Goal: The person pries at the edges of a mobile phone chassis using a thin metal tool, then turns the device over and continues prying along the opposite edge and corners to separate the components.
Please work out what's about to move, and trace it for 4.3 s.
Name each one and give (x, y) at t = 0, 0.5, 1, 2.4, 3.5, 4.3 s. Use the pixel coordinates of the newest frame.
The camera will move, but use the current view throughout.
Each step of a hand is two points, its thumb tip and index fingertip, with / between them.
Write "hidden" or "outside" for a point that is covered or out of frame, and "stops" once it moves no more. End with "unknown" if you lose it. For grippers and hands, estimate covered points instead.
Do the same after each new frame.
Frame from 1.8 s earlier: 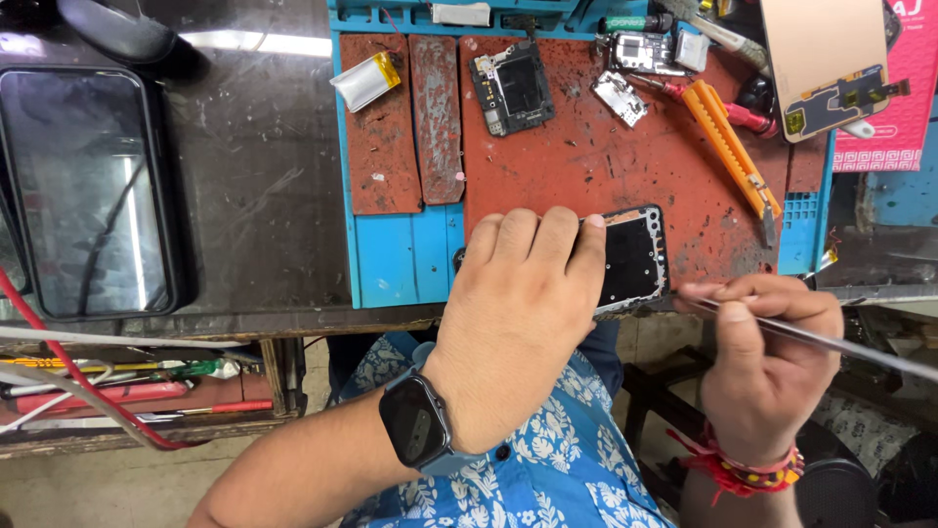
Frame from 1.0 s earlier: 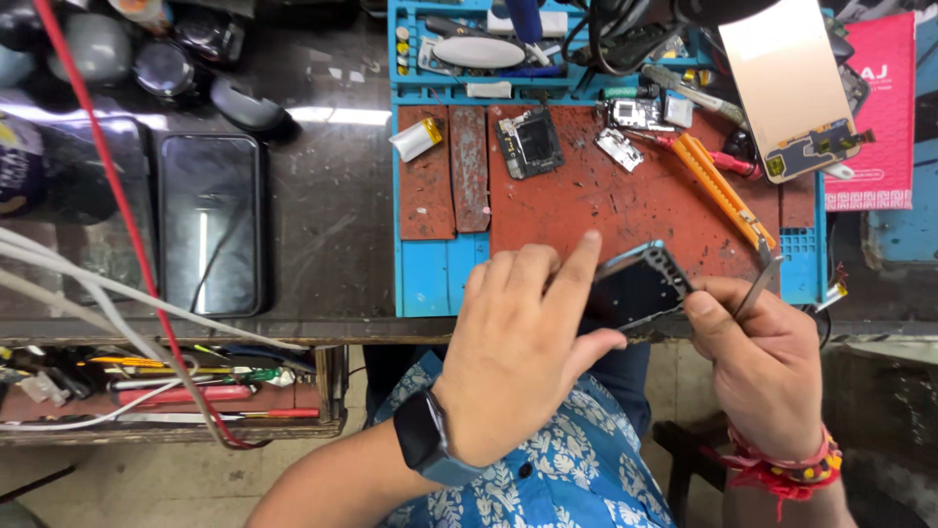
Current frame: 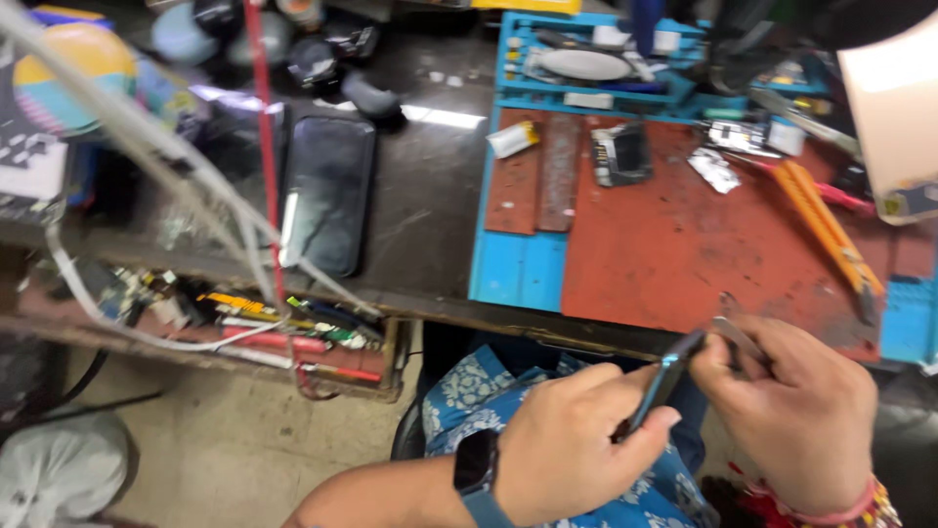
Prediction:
blue-edged phone chassis: (657, 393) (657, 382) (690, 378) (601, 333) (590, 319) (591, 316)
thin metal tweezers: (740, 340) (822, 328) (823, 322) (836, 370) (692, 398) (690, 407)
left hand: (669, 420)/(673, 370) (659, 418)/(653, 399) (658, 431)/(663, 400) (598, 319)/(593, 327) (585, 290)/(593, 275) (588, 289)/(592, 266)
right hand: (714, 339)/(723, 324) (772, 356)/(774, 364) (757, 343)/(749, 336) (893, 363)/(803, 372) (640, 344)/(666, 362) (640, 357)/(665, 375)

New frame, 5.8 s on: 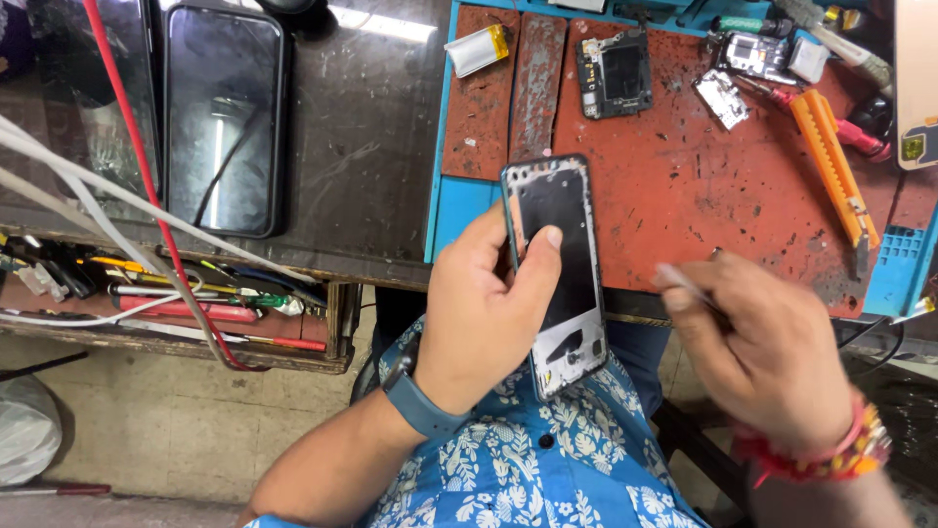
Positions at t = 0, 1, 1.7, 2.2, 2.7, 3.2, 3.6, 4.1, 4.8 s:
blue-edged phone chassis: (558, 274) (582, 247) (584, 243) (578, 245) (573, 244) (577, 246) (593, 210) (591, 226) (581, 256)
thin metal tweezers: (692, 289) (639, 279) (610, 347) (639, 261) (641, 419) (749, 218) (829, 269) (808, 316) (707, 256)
left hand: (552, 236)/(563, 214) (594, 212)/(576, 202) (591, 214)/(575, 201) (590, 217)/(575, 207) (583, 210)/(576, 188) (586, 210)/(581, 187) (597, 218)/(583, 190) (596, 223)/(582, 205) (592, 221)/(593, 194)
right hand: (670, 298)/(673, 283) (669, 270)/(623, 247) (645, 322)/(600, 299) (663, 284)/(622, 257) (640, 399)/(625, 375) (770, 246)/(737, 252) (828, 245)/(777, 272) (729, 306)/(685, 300) (662, 245)/(662, 221)

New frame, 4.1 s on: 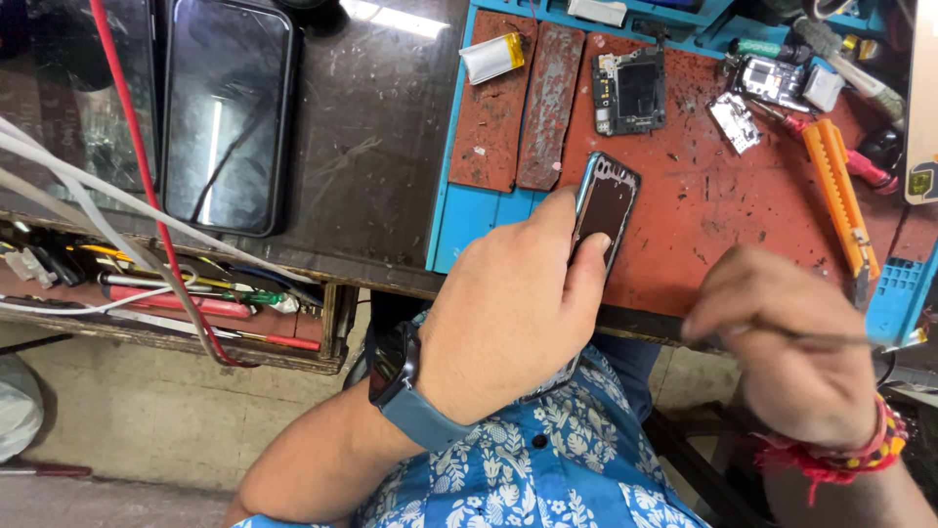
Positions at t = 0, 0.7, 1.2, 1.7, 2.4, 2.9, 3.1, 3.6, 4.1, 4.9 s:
blue-edged phone chassis: (594, 242) (583, 273) (580, 268) (578, 268) (578, 271) (572, 264) (568, 263) (567, 262) (571, 266) (574, 275)
thin metal tweezers: (806, 337) (705, 274) (652, 265) (837, 293) (704, 317) (678, 330) (667, 302) (659, 329) (668, 319) (673, 288)
left hand: (600, 239)/(584, 221) (595, 237)/(596, 210) (589, 239)/(596, 215) (589, 228)/(587, 208) (581, 231)/(574, 197) (574, 231)/(571, 194) (573, 231)/(569, 193) (572, 227)/(564, 194) (575, 234)/(571, 200) (580, 238)/(576, 204)
right hand: (727, 325)/(684, 318) (661, 262)/(662, 239) (656, 275)/(664, 244) outside/(879, 291) (642, 250)/(676, 271) (617, 248)/(648, 278) (614, 232)/(643, 254) (608, 246)/(632, 276) (619, 235)/(643, 266) (627, 223)/(649, 246)

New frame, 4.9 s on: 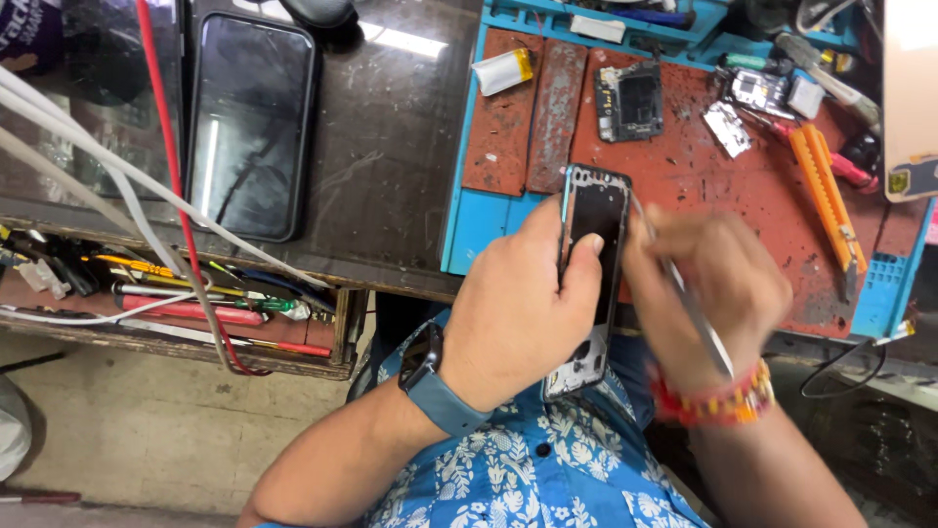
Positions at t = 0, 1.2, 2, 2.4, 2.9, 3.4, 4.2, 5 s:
blue-edged phone chassis: (589, 279) (595, 284) (590, 276) (587, 276) (588, 267) (591, 267) (590, 187) (618, 187)
thin metal tweezers: (682, 289) (756, 315) (713, 321) (708, 337) (707, 347) (702, 431) (751, 358) (727, 347)
left hand: (595, 244)/(589, 212) (599, 244)/(604, 206) (596, 241)/(594, 216) (594, 241)/(596, 212) (593, 234)/(581, 219) (597, 234)/(592, 213) (586, 208)/(576, 190) (627, 231)/(595, 176)
right hand: (637, 229)/(658, 250) (715, 222)/(701, 215) (671, 290)/(630, 262) (664, 301)/(622, 273) (653, 335)/(619, 300) (629, 407)/(621, 376) (670, 314)/(700, 329) (650, 299)/(681, 310)

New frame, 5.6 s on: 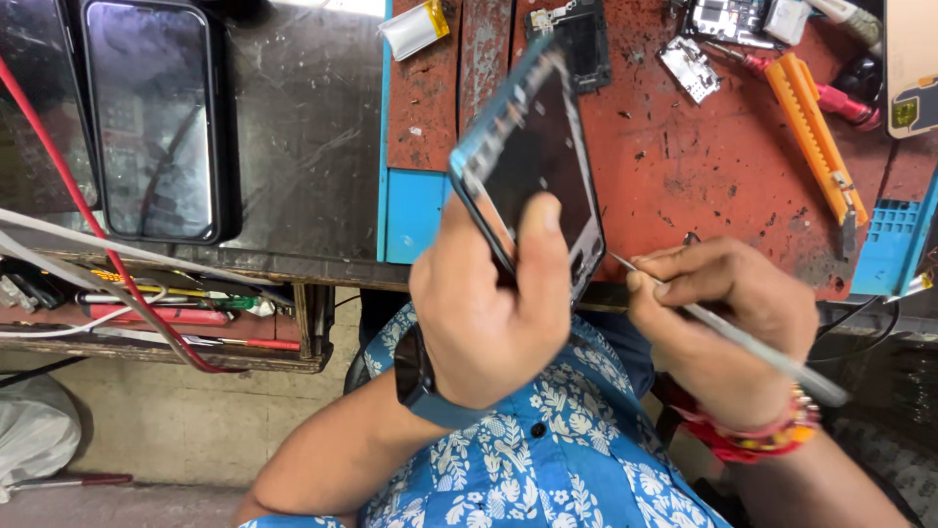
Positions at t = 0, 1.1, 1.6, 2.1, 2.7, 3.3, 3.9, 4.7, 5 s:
blue-edged phone chassis: (533, 173) (512, 182) (507, 179) (504, 168) (540, 204) (537, 183) (548, 188) stops
thin metal tweezers: (725, 329) (668, 324) (719, 341) (693, 333) (714, 321) (720, 302) (725, 304) (725, 302) (725, 329)
left hand: (548, 206)/(521, 172) (516, 212)/(497, 185) (509, 219)/(494, 187) (521, 216)/(510, 180) (553, 253)/(500, 195) (554, 240)/(493, 181) (565, 242)/(503, 182) stops
right hand: (631, 281)/(664, 295) (617, 250)/(618, 245) (661, 241)/(671, 247) (614, 324)/(645, 310) (616, 313)/(661, 281) (618, 307)/(663, 284) (627, 303)/(662, 295) (628, 299)/(664, 293) (612, 307)/(657, 301)

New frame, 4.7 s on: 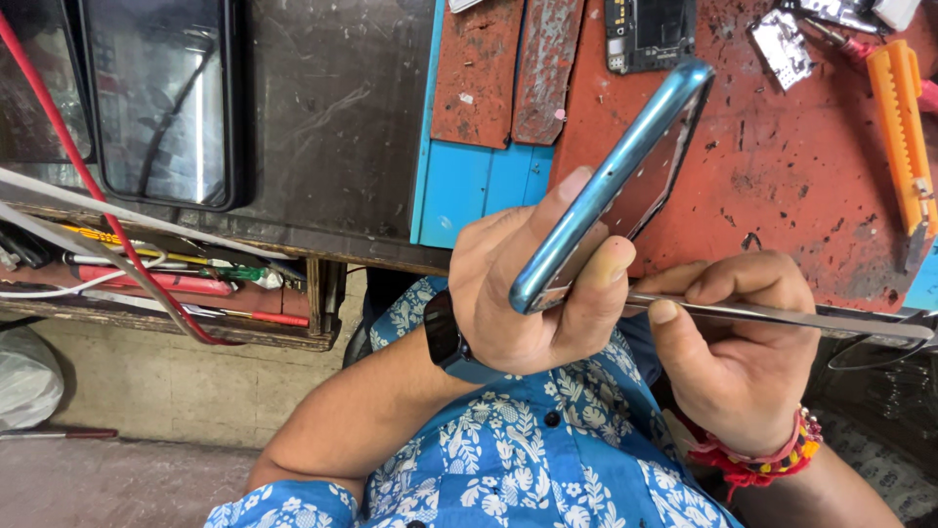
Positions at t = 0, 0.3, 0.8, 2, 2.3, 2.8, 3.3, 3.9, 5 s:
blue-edged phone chassis: (619, 191) (614, 190) (605, 179) (595, 167) (566, 148) stops
thin metal tweezers: (777, 317) (774, 347) (759, 355) (786, 329) (813, 288) (805, 277) (803, 258) (798, 257) (798, 272)
left hand: (622, 255)/(566, 181) (621, 250)/(562, 182) (614, 247)/(554, 170) (602, 235)/(544, 171) (581, 212)/(550, 182) (587, 208)/(558, 182) (589, 215)/(562, 185) (580, 206)/(547, 184) (580, 201)/(551, 165)
right hand: (664, 304)/(705, 301) (645, 312)/(698, 309) (644, 288)/(706, 291) (662, 282)/(718, 283) (729, 255)/(774, 251) (710, 251)/(757, 251) (706, 254)/(744, 255) (680, 258)/(716, 256) (690, 243)/(720, 236)

